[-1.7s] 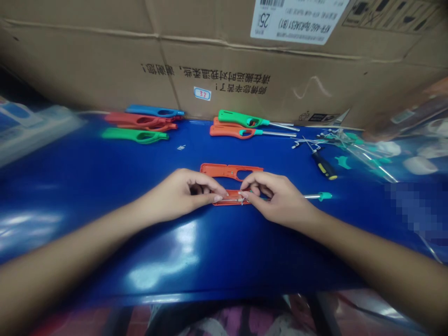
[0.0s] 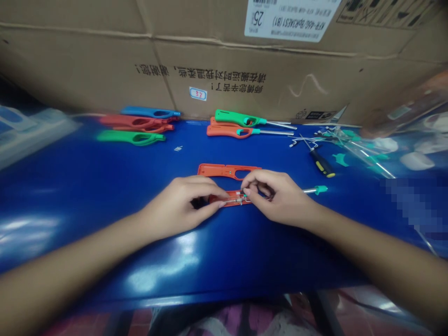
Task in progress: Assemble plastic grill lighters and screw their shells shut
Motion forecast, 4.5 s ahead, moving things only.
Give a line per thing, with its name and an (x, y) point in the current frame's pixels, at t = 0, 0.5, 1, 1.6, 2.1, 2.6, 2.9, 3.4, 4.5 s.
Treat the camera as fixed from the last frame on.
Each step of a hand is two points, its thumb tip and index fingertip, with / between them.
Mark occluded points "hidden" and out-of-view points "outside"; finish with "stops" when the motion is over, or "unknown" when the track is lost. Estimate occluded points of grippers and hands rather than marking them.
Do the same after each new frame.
right hand: (247, 192)/(243, 192) (247, 199)/(241, 199) (246, 202)/(240, 202) (246, 204)/(242, 203) (246, 198)/(242, 200) (247, 195)/(246, 200) (249, 196)/(247, 196) (244, 195)/(245, 194) (243, 196)/(243, 199)

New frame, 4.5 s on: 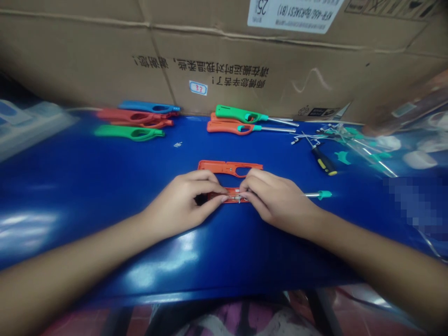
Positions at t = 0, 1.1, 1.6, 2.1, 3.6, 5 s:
right hand: (244, 193)/(244, 197) (246, 193)/(244, 195) (246, 194)/(244, 196) (246, 193)/(244, 195) (253, 200)/(255, 203) (257, 188)/(254, 191)

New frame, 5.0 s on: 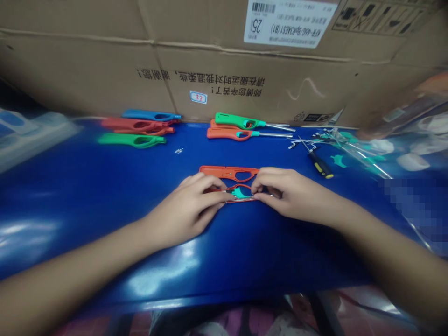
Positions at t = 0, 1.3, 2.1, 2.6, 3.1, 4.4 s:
orange lighter body with metal nozzle: (237, 196) (233, 200) (232, 193) (233, 190) (232, 210) (224, 172)
orange lighter shell cover: (229, 173) (227, 194) (228, 189) (228, 186) (228, 206) (218, 170)
teal nozzle collar: hidden (311, 190) (307, 180) (314, 165) (323, 177) (293, 159)
left hand: (221, 203)/(237, 200) (216, 205)/(213, 195) (215, 200)/(220, 188) (222, 192)/(217, 202) (235, 219)/(241, 213) (209, 184)/(212, 179)
right hand: (257, 193)/(254, 195) (246, 204)/(238, 186) (250, 195)/(242, 185) (248, 200)/(241, 179) (250, 210)/(238, 200) (284, 168)/(286, 159)

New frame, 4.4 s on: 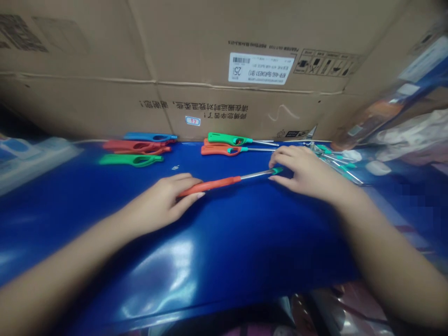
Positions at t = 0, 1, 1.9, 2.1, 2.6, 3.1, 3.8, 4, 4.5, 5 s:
orange lighter body with metal nozzle: (217, 185) (219, 192) (219, 198) (219, 201) (223, 199) (226, 203) (231, 203) stops
orange lighter shell cover: (212, 184) (214, 190) (214, 198) (213, 200) (219, 199) (221, 200) (226, 200) (227, 200) (231, 204) (229, 204)
black and yellow screwdriver: (301, 174) (301, 174) (301, 174) (301, 174) (301, 174) (301, 174) (300, 167) (308, 154) (266, 155) (199, 153)
teal nozzle collar: (277, 171) (252, 186) (249, 190) (249, 193) (250, 191) (253, 192) (258, 194) (261, 195) (258, 190) hidden
left hand: (204, 197)/(207, 192) (207, 200)/(212, 187) (221, 206)/(212, 219) (221, 206)/(215, 220) (216, 211)/(218, 202) (215, 212)/(219, 197) (212, 211)/(217, 198) (210, 210)/(217, 198) (218, 222)/(223, 205) (218, 218)/(204, 177)
right hand: (269, 179)/(270, 171) (251, 191)/(247, 187) (252, 194)/(246, 190) (252, 195)/(246, 192) (251, 194)/(247, 191) (254, 195)/(255, 193) (299, 179)/(300, 171) (303, 161)/(305, 154) (264, 148)/(262, 150) (196, 151)/(197, 149)

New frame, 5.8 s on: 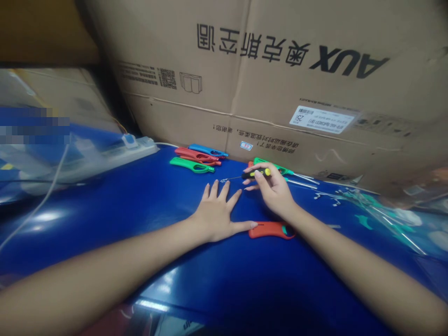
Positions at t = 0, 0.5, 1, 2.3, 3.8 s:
black and yellow screwdriver: (255, 174) (257, 173) (258, 173) (258, 174) (270, 168)
right hand: (255, 173)/(251, 170) (258, 171)/(253, 170) (259, 171)/(255, 169) (259, 173)/(254, 170) (274, 164)/(270, 163)

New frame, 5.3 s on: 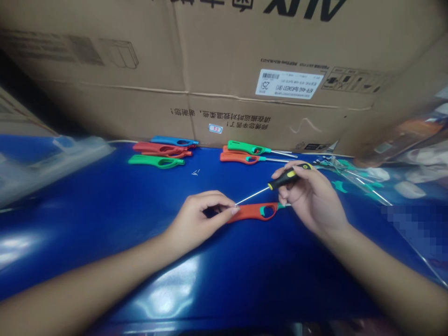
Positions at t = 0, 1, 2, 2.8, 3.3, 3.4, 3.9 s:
orange lighter body with metal nozzle: (254, 213) (255, 211) (253, 212) (257, 222) (252, 227) stops
orange lighter shell cover: (251, 211) (251, 209) (249, 210) (254, 221) (249, 225) stops
black and yellow screwdriver: (286, 178) (284, 179) (302, 185) (302, 189) (285, 212) (286, 212) (283, 215)
left hand: (238, 209)/(237, 213) (237, 213)/(238, 215) (245, 226)/(245, 229) (244, 242)/(253, 215) (246, 247)/(253, 225) stops
right hand: (294, 167)/(290, 169) (290, 170)/(289, 171) (300, 187)/(307, 156) (289, 199)/(315, 164) (271, 227)/(292, 196) (272, 228)/(294, 198) (271, 230)/(289, 197)

